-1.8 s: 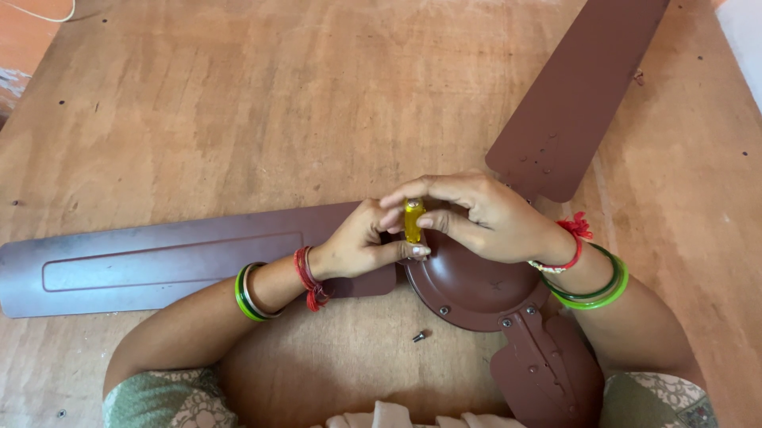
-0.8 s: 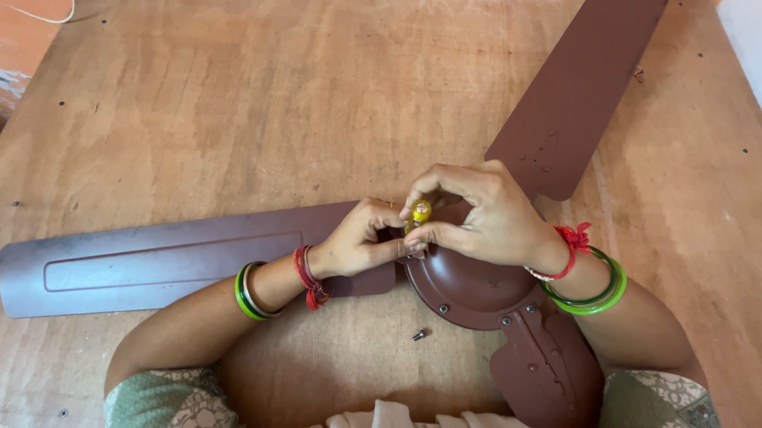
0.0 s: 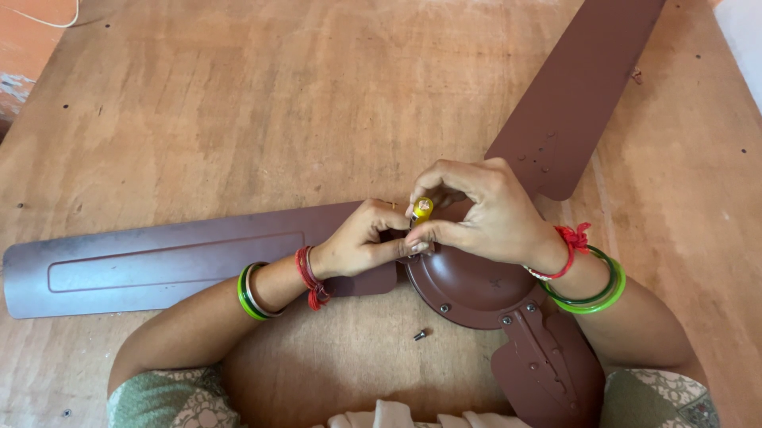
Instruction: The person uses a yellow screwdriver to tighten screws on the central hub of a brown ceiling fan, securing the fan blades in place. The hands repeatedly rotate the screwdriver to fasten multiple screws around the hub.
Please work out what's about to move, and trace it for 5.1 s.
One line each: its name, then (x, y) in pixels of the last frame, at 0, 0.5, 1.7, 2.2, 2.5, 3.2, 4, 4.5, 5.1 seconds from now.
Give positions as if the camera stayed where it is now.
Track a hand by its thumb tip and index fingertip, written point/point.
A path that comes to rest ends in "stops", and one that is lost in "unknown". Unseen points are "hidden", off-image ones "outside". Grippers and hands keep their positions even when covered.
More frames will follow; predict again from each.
yellow screwdriver: (420, 216) (419, 223) (417, 221) (412, 231) (413, 222) (418, 228) (416, 221) (417, 229) (424, 218)
right hand: (409, 235)/(417, 205) (414, 224)/(382, 193) (412, 233)/(391, 202) (418, 232)/(387, 213) (415, 229)/(386, 200) (415, 220)/(397, 194) (414, 227)/(399, 201) (421, 217)/(403, 204) (414, 230)/(399, 192)

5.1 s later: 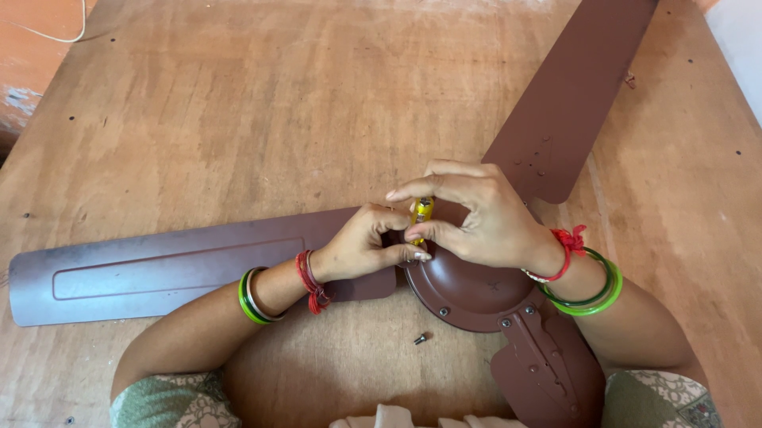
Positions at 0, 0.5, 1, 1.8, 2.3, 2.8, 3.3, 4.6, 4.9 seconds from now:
yellow screwdriver: (420, 221) (415, 230) (415, 231) (412, 230) (405, 235) (410, 228) (411, 230) stops
right hand: (410, 232)/(394, 195) (415, 238)/(395, 213) (417, 236)/(395, 221) (413, 247)/(388, 224) (421, 227)/(384, 212) (420, 218)/(392, 196) (421, 221)/(392, 203) (413, 244)/(404, 215) (400, 235)/(408, 202)

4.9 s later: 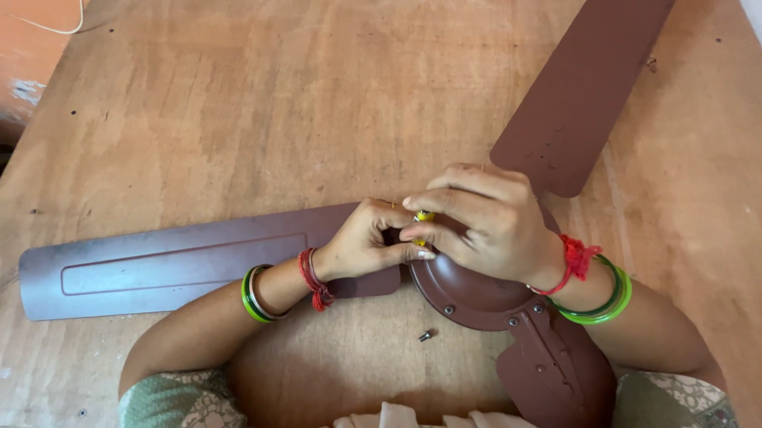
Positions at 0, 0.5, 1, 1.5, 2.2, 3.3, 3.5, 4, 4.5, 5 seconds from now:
yellow screwdriver: (421, 226) (422, 224) (423, 233) (422, 240) (421, 228) (419, 243) (418, 228) (424, 226) (422, 242) (424, 225)
right hand: (405, 234)/(414, 199) (405, 235)/(415, 192) (412, 218)/(410, 200) (413, 234)/(404, 218) (413, 241)/(409, 234) (407, 235)/(408, 221) (405, 241)/(399, 207) (408, 237)/(410, 213) (409, 240)/(406, 227) (405, 234)/(406, 206)

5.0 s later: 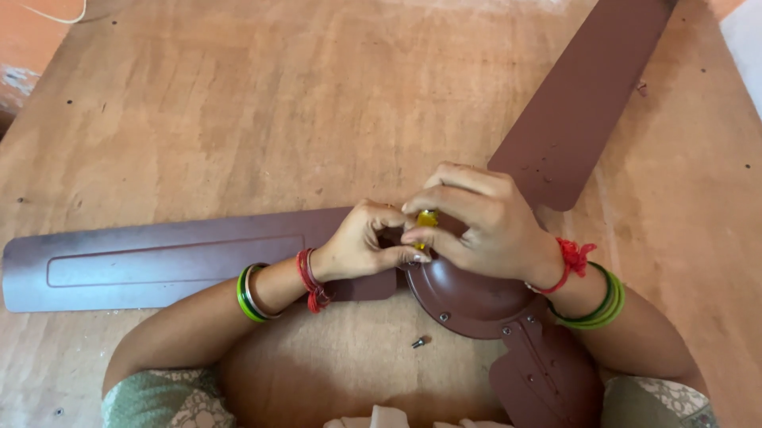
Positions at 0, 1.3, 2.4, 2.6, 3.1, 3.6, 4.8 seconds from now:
right hand: (406, 236)/(409, 208) (415, 236)/(413, 202) (410, 248)/(405, 225) (414, 237)/(405, 218) (415, 250)/(428, 203) (417, 235)/(433, 209) (412, 233)/(421, 210)

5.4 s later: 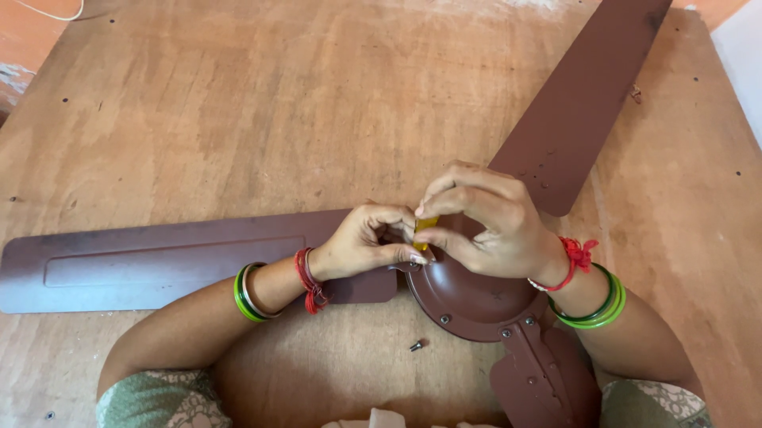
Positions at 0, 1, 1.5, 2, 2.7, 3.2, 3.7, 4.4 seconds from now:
left hand: (415, 256)/(421, 244) (414, 255)/(426, 240) (413, 247)/(425, 239) (415, 250)/(427, 238) (412, 245)/(430, 232) (414, 248)/(434, 232) (414, 248)/(429, 232) (414, 254)/(419, 241)
right hand: (416, 236)/(426, 214) (422, 233)/(407, 215) (436, 220)/(417, 207) (426, 222)/(422, 199) (425, 226)/(426, 195) (444, 223)/(430, 200) (427, 231)/(433, 195) (425, 243)/(424, 209)

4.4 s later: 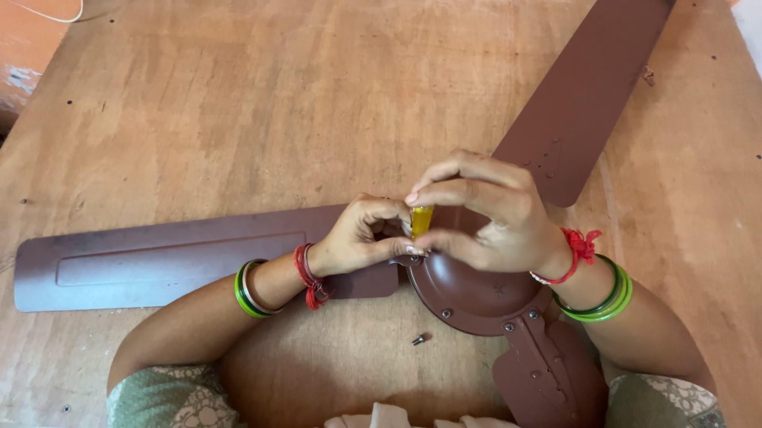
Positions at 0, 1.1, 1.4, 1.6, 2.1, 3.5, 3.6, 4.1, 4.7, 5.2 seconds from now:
left hand: (413, 250)/(419, 237) (417, 251)/(422, 241) (416, 253)/(419, 242) (417, 254)/(418, 243) (417, 249)/(425, 241) (421, 258)/(418, 248) (421, 260)/(419, 250) stops
right hand: (420, 239)/(417, 205) (422, 226)/(424, 188) (418, 221)/(413, 193) (417, 225)/(415, 189) (415, 215)/(412, 174) (423, 222)/(418, 189) (418, 225)/(420, 181) (415, 219)/(414, 189) (415, 224)/(411, 202) (418, 228)/(419, 203)

